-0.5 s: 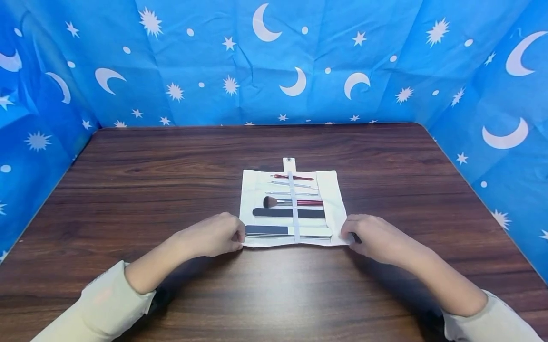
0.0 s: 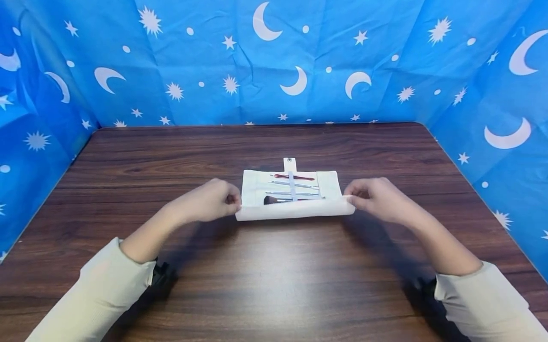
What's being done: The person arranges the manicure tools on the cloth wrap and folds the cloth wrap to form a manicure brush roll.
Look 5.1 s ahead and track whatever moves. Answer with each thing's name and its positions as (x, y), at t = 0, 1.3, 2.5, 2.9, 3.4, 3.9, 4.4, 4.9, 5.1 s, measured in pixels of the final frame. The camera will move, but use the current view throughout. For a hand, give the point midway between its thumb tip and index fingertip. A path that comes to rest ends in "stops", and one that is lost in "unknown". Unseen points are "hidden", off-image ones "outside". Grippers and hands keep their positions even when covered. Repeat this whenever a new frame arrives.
left hand: (243, 209) (248, 190) (261, 202) (258, 204) (261, 187) (261, 188) (264, 184) (290, 190) (290, 190)
right hand: (350, 200) (338, 183) (333, 199) (333, 197) (329, 186) (327, 182) (328, 187) (322, 184) (310, 175)

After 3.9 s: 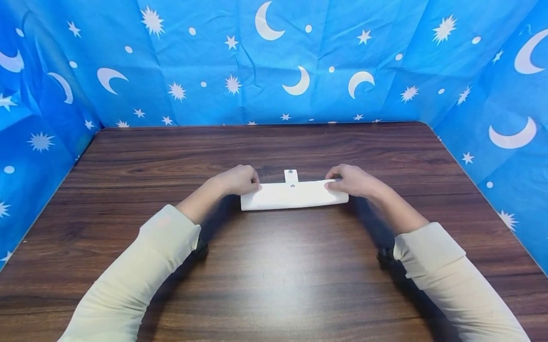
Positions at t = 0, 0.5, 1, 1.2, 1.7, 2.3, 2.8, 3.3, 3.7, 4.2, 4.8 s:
left hand: (263, 188) (266, 185) (292, 190) stops
right hand: (330, 183) (331, 187) (325, 184) (313, 175) (305, 175) (305, 186) (300, 188) stops

